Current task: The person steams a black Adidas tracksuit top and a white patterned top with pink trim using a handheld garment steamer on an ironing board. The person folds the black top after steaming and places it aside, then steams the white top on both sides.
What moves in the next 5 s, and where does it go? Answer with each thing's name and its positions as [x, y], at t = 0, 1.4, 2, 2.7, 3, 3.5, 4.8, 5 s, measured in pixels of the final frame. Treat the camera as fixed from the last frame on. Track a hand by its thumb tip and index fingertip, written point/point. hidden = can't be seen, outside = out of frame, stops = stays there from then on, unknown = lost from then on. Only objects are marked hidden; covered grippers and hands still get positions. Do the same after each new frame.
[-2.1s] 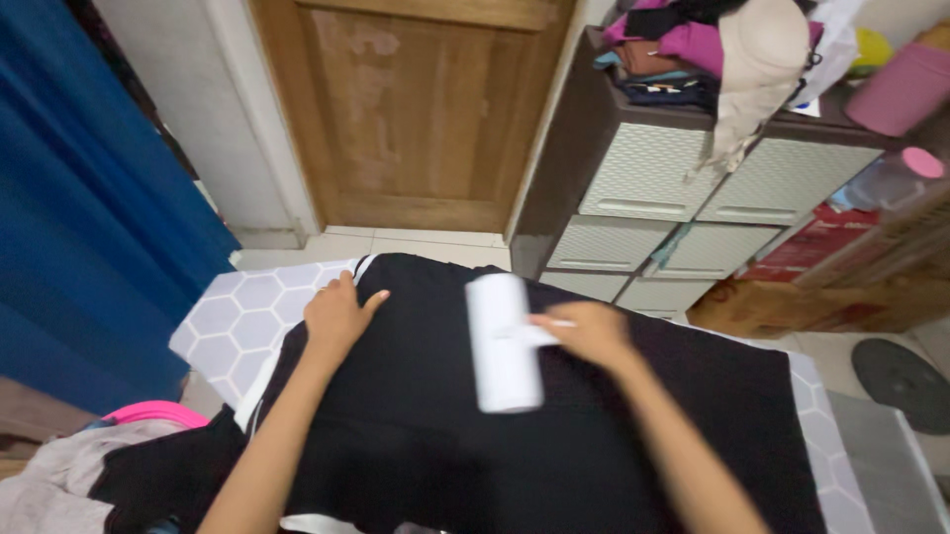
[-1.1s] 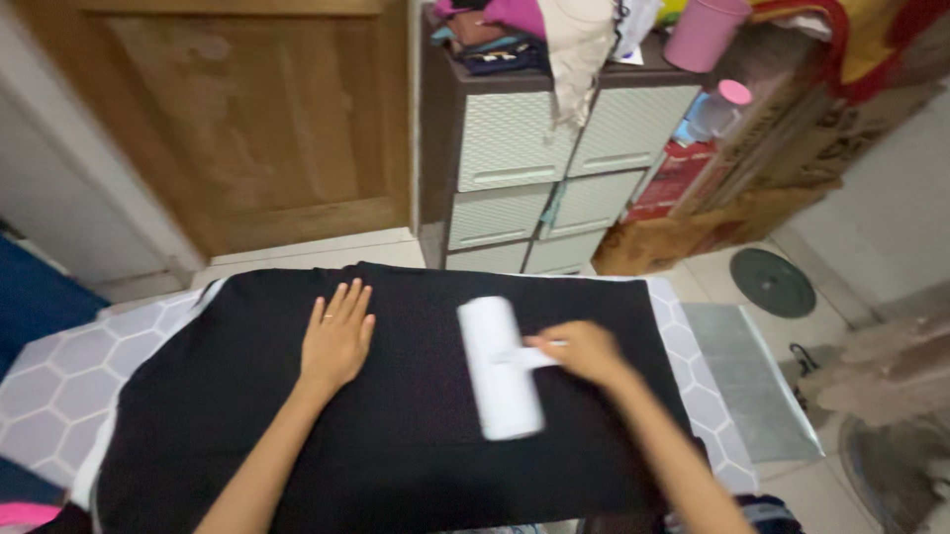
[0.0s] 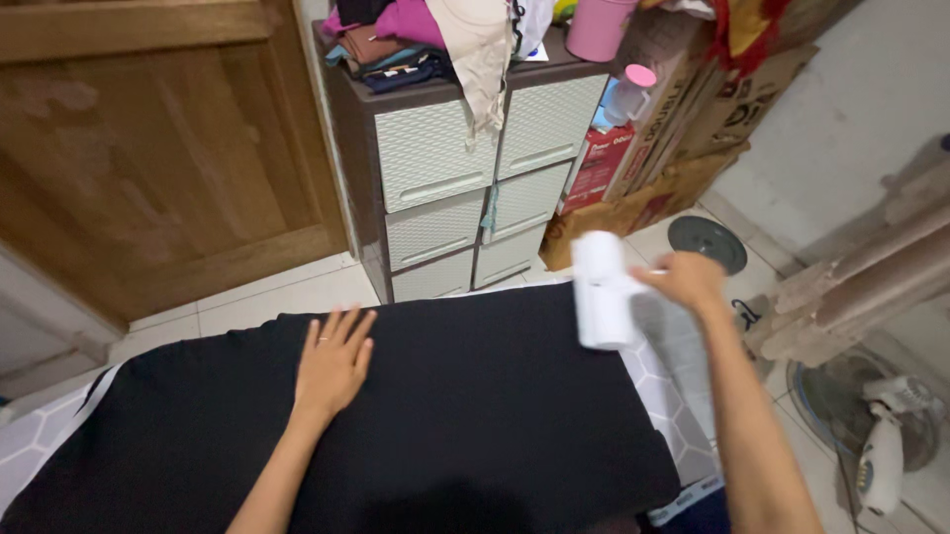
white lint roller: [604, 289] [673, 356] [535, 333] [696, 332] [687, 321] stops
black Adidas top with white trim: [364, 423] [364, 423] [364, 423] [364, 423] [361, 424] [352, 426] [369, 500] [367, 492]
left hand: [371, 344]/[372, 313] [375, 349]/[377, 316] [388, 342]/[382, 310] [274, 370]/[254, 341] [173, 335]/[126, 356] [97, 332]/[99, 324] [70, 463]/[32, 466] [62, 454]/[20, 436]
right hand: [627, 278]/[650, 282] [687, 342]/[708, 347] [562, 314]/[577, 321] [629, 342]/[659, 319] [530, 311]/[514, 281] [540, 300]/[543, 283] [572, 350]/[582, 348] [561, 338]/[584, 350]

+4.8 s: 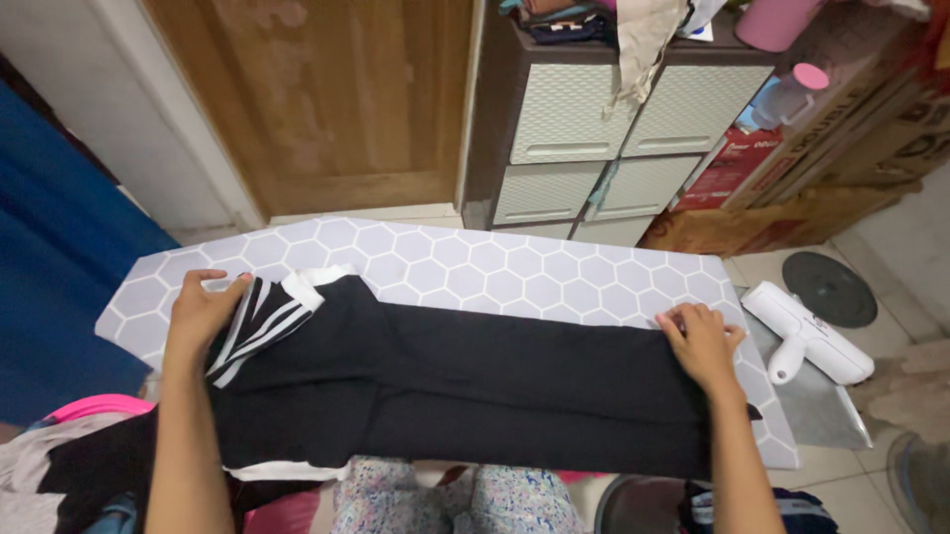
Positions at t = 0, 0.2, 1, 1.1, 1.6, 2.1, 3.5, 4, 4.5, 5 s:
black Adidas top with white trim: [453, 389] [451, 383] [451, 360] [448, 355] [447, 357] [444, 352] [454, 346] [463, 357] [419, 350] [398, 347]
left hand: [245, 287]/[220, 282] [241, 279]/[218, 257] [368, 298]/[387, 266] [405, 319]/[428, 286] [408, 328]/[414, 320] [520, 318]/[509, 283] [250, 287]/[239, 286] [253, 315]/[265, 288] [563, 361]/[545, 309] [542, 316]/[540, 295]
right hand: [663, 320]/[672, 323] [654, 308]/[673, 327] [662, 346]/[659, 324] [676, 358]/[671, 338] [683, 352]/[684, 345] [572, 323]/[578, 288] [376, 292]/[388, 274] [408, 304]/[423, 273] [673, 367]/[720, 371] [567, 337]/[589, 305]

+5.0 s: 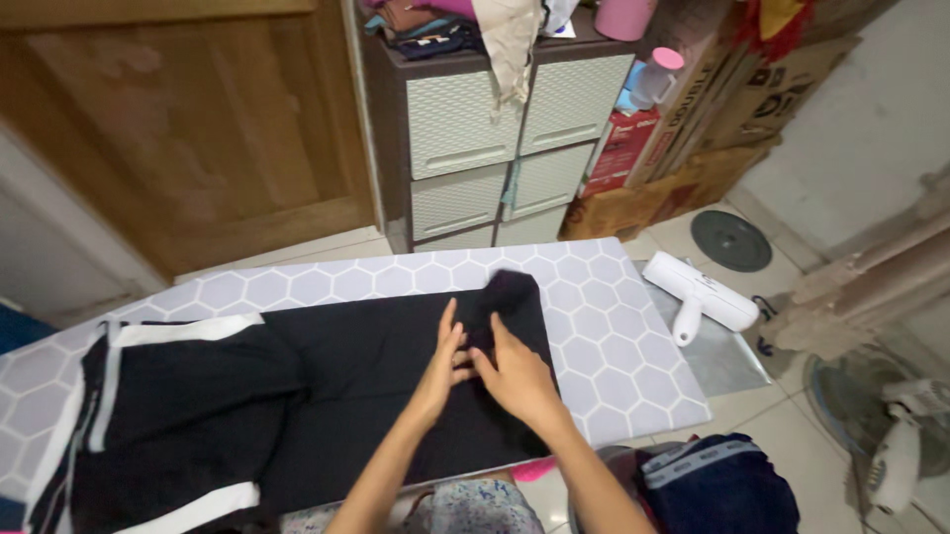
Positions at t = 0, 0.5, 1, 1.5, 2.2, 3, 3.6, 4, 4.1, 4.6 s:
black Adidas top with white trim: [319, 400] [329, 407] [299, 396] [242, 425] [246, 432] [428, 323] [519, 321] [576, 369] [633, 408] outside
left hand: [462, 334]/[460, 311] [483, 397]/[469, 333] [469, 336]/[473, 354] [129, 421]/[146, 390] [162, 419]/[139, 382] [340, 326]/[404, 297] [476, 317]/[467, 304] [551, 346]/[543, 316] [613, 376]/[606, 341] [817, 480]/[820, 446]
right hand: [490, 349]/[506, 312] [517, 358]/[533, 315] [444, 390]/[450, 337] [332, 389]/[328, 342] [311, 359]/[339, 305] [466, 368]/[431, 356] [573, 320]/[592, 315] [641, 374]/[631, 346] [712, 427]/[703, 381] outside

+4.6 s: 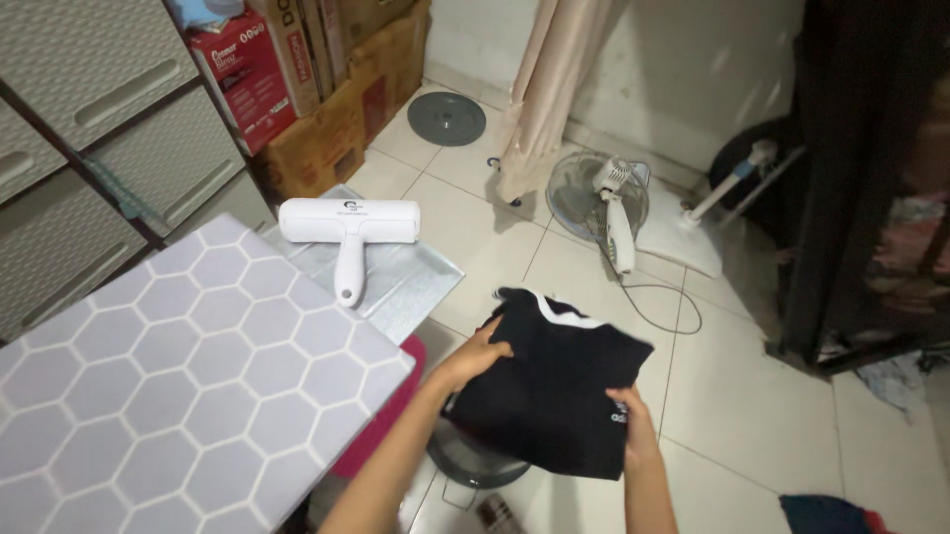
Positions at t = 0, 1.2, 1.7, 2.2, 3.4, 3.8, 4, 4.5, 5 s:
left hand: [511, 351]/[511, 311] outside outside outside unknown
right hand: [608, 389]/[607, 361] outside outside outside outside outside outside [129, 285]/[183, 248] outside

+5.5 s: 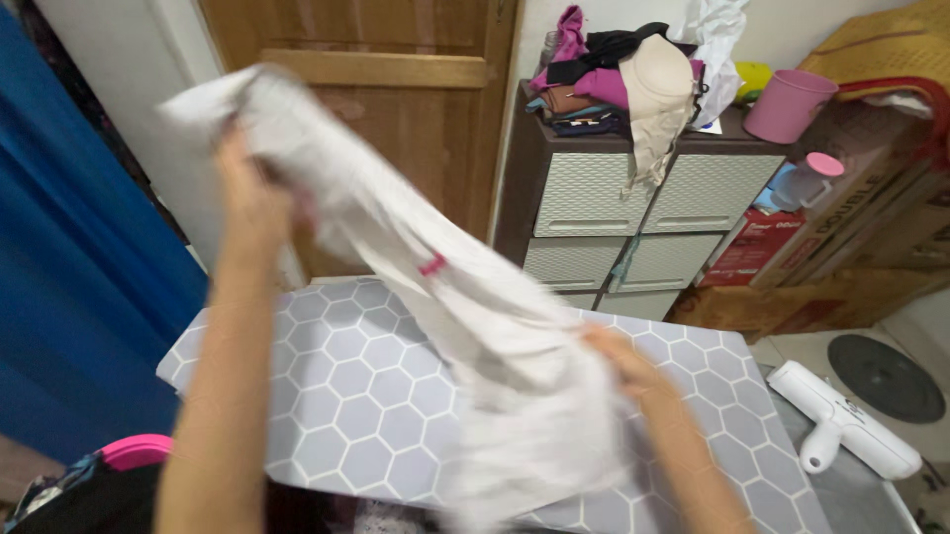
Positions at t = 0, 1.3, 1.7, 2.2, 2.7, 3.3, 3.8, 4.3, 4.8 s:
white patterned top with pink trim: [460, 311] [444, 353] [446, 354] [444, 351] [442, 348] [473, 357] [544, 151] [472, 352] [450, 394]
left hand: [249, 133]/[260, 116] [380, 367]/[377, 363] [377, 365]/[376, 360] [355, 357]/[353, 353] [342, 380]/[324, 363] [293, 305]/[301, 317] [298, 112]/[290, 78] [247, 387]/[257, 367] [173, 471]/[185, 449]
right hand: [580, 339]/[565, 344] [664, 390]/[676, 409] [765, 334]/[753, 338] [682, 368]/[685, 371] [658, 393]/[668, 399] [746, 327]/[730, 334] [935, 155]/[926, 151] [741, 439]/[755, 440] [745, 520]/[772, 518]

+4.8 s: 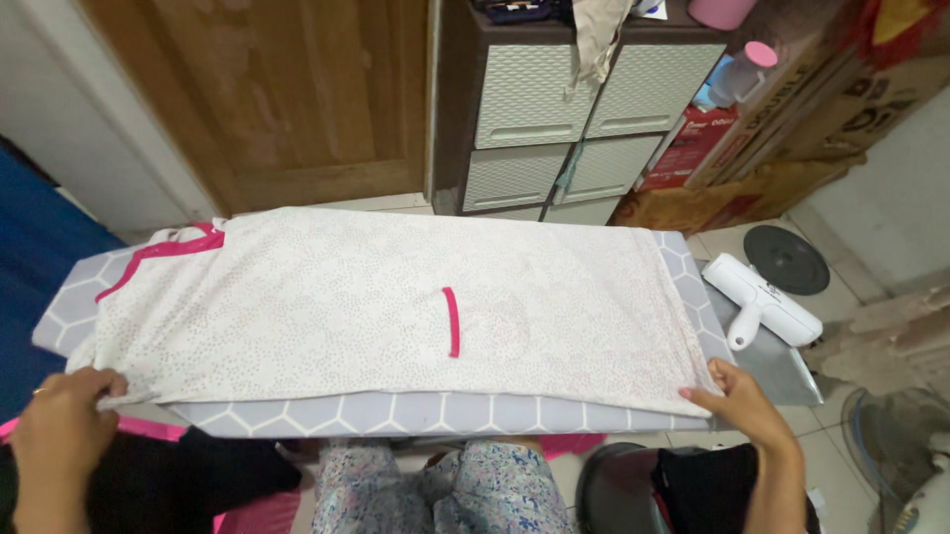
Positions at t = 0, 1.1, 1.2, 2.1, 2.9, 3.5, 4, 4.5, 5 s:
white patterned top with pink trim: [401, 309] [408, 294] [414, 291] [409, 287] [437, 291] [451, 282] [466, 286] [473, 285] [466, 282]
left hand: [104, 416]/[113, 393] [564, 342]/[554, 279] [577, 332]/[557, 266] [587, 325]/[559, 259] [587, 331]/[588, 280] [620, 247]/[626, 246] [606, 249]/[611, 241] [645, 240]/[639, 239] [650, 250]/[657, 223]
right hand: [683, 392]/[705, 387] [626, 248]/[649, 254] [606, 258]/[618, 260] [602, 246]/[605, 231] [663, 302]/[670, 320] [667, 406]/[678, 391] [679, 418]/[683, 417] [682, 415]/[713, 428] [724, 371]/[756, 378]

